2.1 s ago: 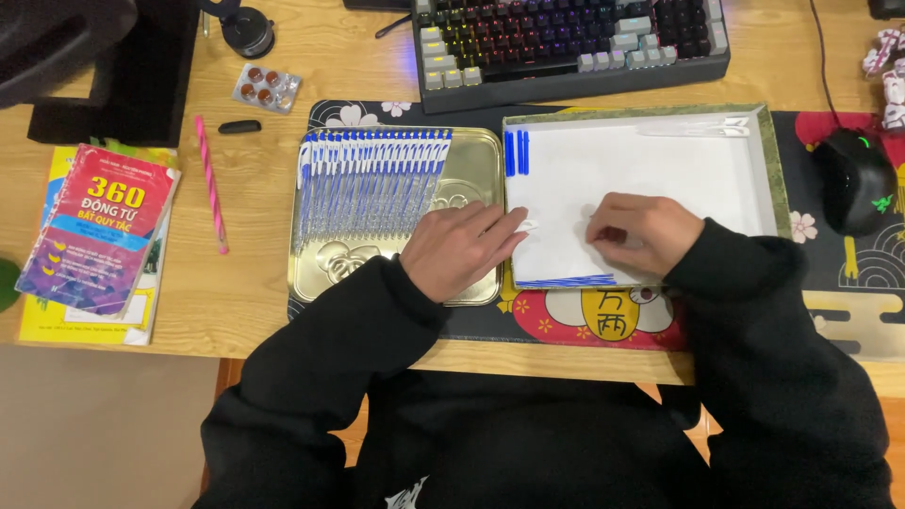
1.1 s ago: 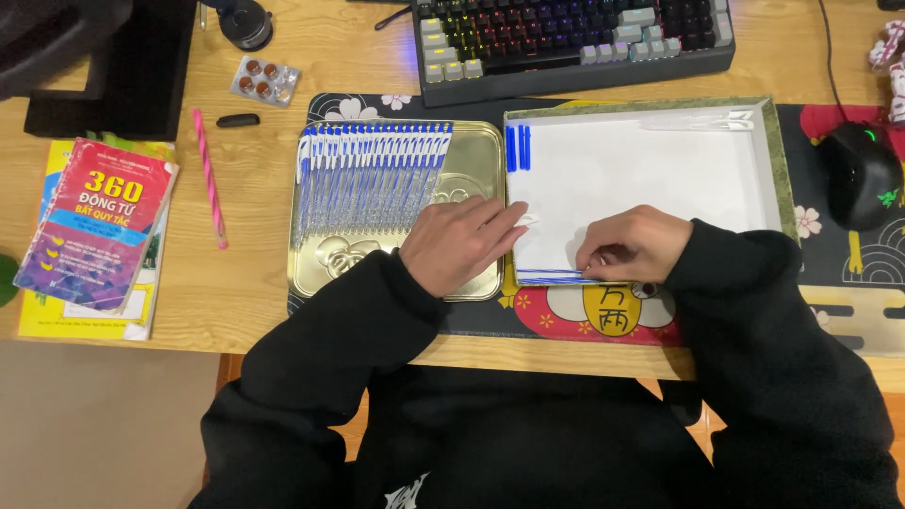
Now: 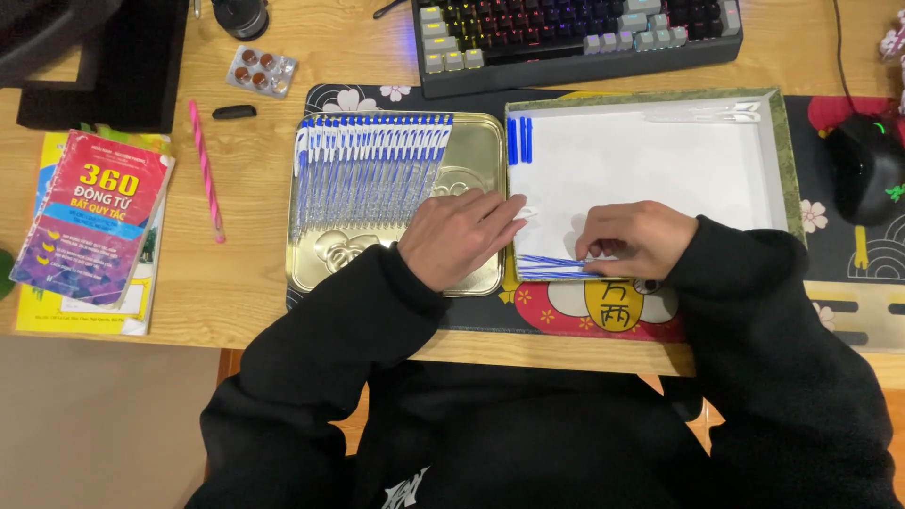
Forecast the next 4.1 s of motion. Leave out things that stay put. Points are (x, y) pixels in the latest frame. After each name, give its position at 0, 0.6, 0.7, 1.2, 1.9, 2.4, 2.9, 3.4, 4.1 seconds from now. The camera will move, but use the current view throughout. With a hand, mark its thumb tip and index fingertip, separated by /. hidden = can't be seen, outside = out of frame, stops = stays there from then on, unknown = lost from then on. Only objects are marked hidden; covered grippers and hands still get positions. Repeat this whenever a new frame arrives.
blue ink refill: (564, 262) (566, 260) (566, 259) (571, 254) (573, 246) (574, 247) (582, 245) stops
pair of clear pen barrels: (703, 113) (703, 113) (703, 113) (703, 113) (703, 113) (703, 113) (703, 113) (700, 111) (703, 135)
right hand: (584, 267)/(582, 257) (594, 263)/(594, 258) (598, 260)/(595, 257) (610, 255)/(602, 249) (620, 261)/(602, 243) (623, 259)/(608, 246) (655, 148)/(659, 138) (737, 112)/(742, 103) (738, 145)/(739, 128)

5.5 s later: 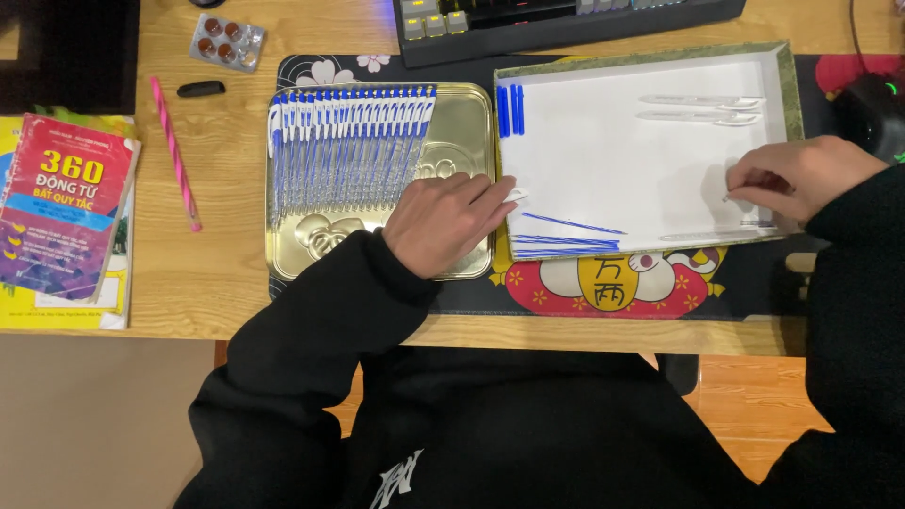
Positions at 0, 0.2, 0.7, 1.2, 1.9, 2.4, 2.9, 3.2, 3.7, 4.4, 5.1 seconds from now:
pair of clear pen barrels: (700, 109) (700, 109) (700, 109) (700, 109) (700, 109) (700, 109) (700, 109) (696, 122) (701, 202) (695, 211) (697, 234)
clear pen barrel with white clip: (515, 195) (515, 195) (513, 193) (501, 176) stops
small metal spring: (731, 197) (731, 196) (727, 178) (722, 194) (721, 175) (718, 136) (714, 68) stops
left hand: (510, 206)/(505, 184) (509, 205)/(506, 181) (508, 202)/(505, 181) (497, 185)/(492, 165) (495, 186)/(491, 166) (495, 188)/(491, 166) (495, 186)/(490, 164) (496, 186)/(489, 167) stops
right hand: (738, 199)/(738, 187) (737, 197)/(734, 186) (759, 193)/(748, 170) (740, 201)/(737, 186) (742, 174)/(742, 165) (760, 91)/(767, 90) (734, 84)/(736, 79) (718, 112)/(707, 111) (715, 234)/(711, 185) (740, 240)/(727, 192) (731, 223)/(730, 188)

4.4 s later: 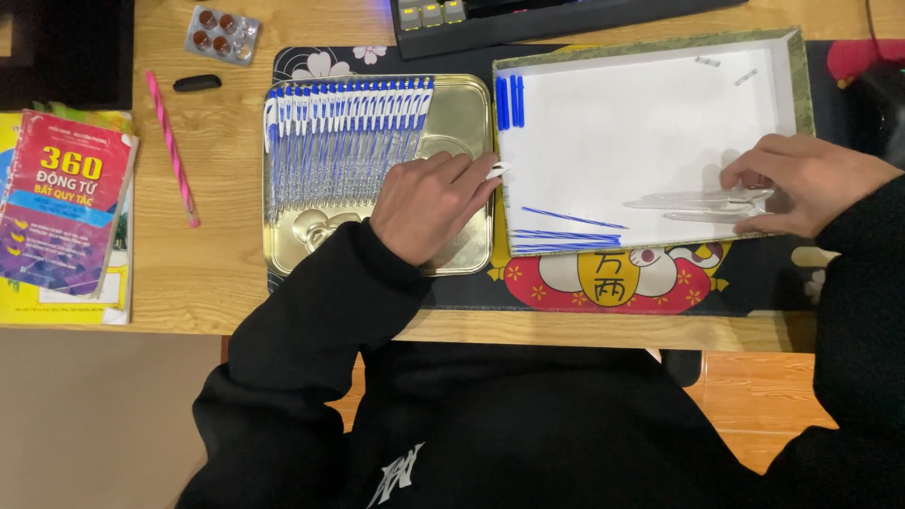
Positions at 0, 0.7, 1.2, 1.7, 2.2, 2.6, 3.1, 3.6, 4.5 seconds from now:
pair of clear pen barrels: (699, 204) (700, 227) stops
clear pen barrel with white clip: (496, 171) (497, 171) (490, 169) (494, 168) (494, 169) (495, 167) (561, 211) (587, 188) (730, 180)
small metal spring: hidden hidden hidden hidden (651, 100) (741, 57) stops
left hand: (494, 180)/(484, 165) (493, 181)/(485, 166) (486, 182)/(486, 159) (488, 181)/(486, 163) (489, 179)/(482, 163) (489, 178)/(482, 160) (520, 213)/(520, 192) (524, 213)/(511, 201) (515, 193)/(506, 194)
right hand: (745, 232)/(732, 184) (736, 216)/(735, 179) (537, 215)/(525, 200) (545, 205)/(528, 190) (672, 127)/(655, 102) (742, 88)/(757, 67) (560, 219)/(549, 198) (649, 190)/(646, 171) (773, 193)/(770, 127)

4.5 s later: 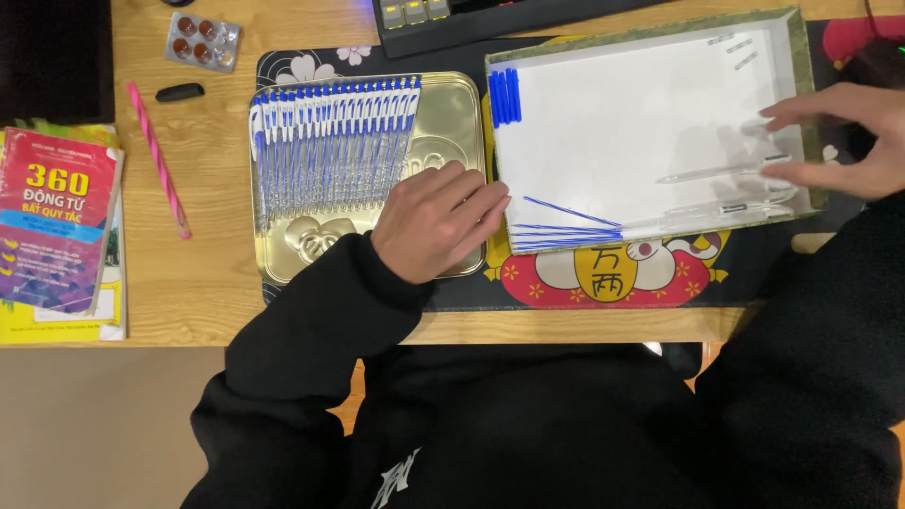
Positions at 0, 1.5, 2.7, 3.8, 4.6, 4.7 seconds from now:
clear pen barrel with white clip: (724, 170) (724, 190) (722, 201) hidden (759, 245) (759, 245)
blue and white ballpoint pen: (406, 137) (406, 137) (406, 137) (405, 137) (430, 143) (432, 142)
blue and white ballpoint pen: (397, 137) (397, 137) (397, 137) hidden (410, 124) (413, 123)
left hand: (503, 195)/(495, 196) (483, 182)/(474, 183) (481, 183)/(473, 188) (421, 164)/(426, 135) (452, 174)/(451, 148) (454, 174)/(456, 145)
right hand: (767, 182)/(763, 114) (707, 207)/(687, 188) (771, 189)/(760, 187) (586, 172)/(599, 170) (527, 264)/(536, 250) (518, 266)/(532, 253)

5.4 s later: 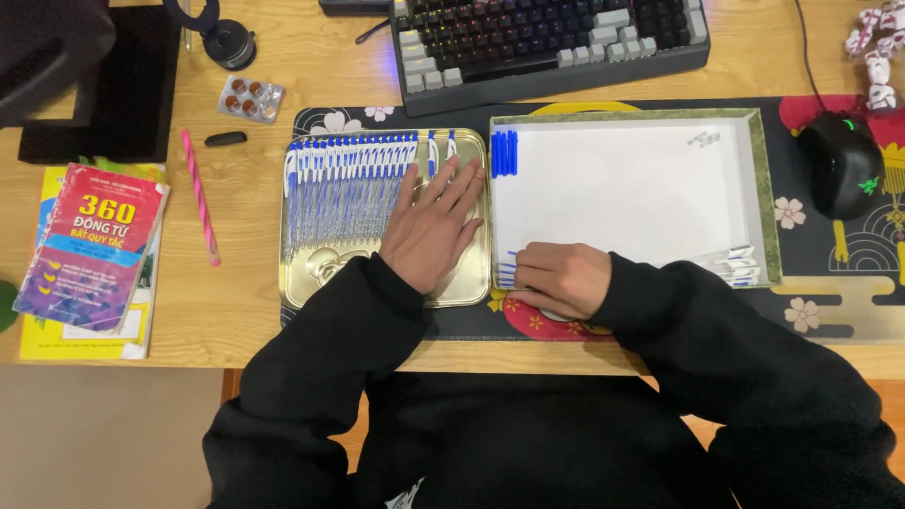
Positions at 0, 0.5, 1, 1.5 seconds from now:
left hand: (480, 218)/(482, 176) (482, 214)/(484, 172) (462, 206)/(467, 170) (456, 209)/(463, 172)

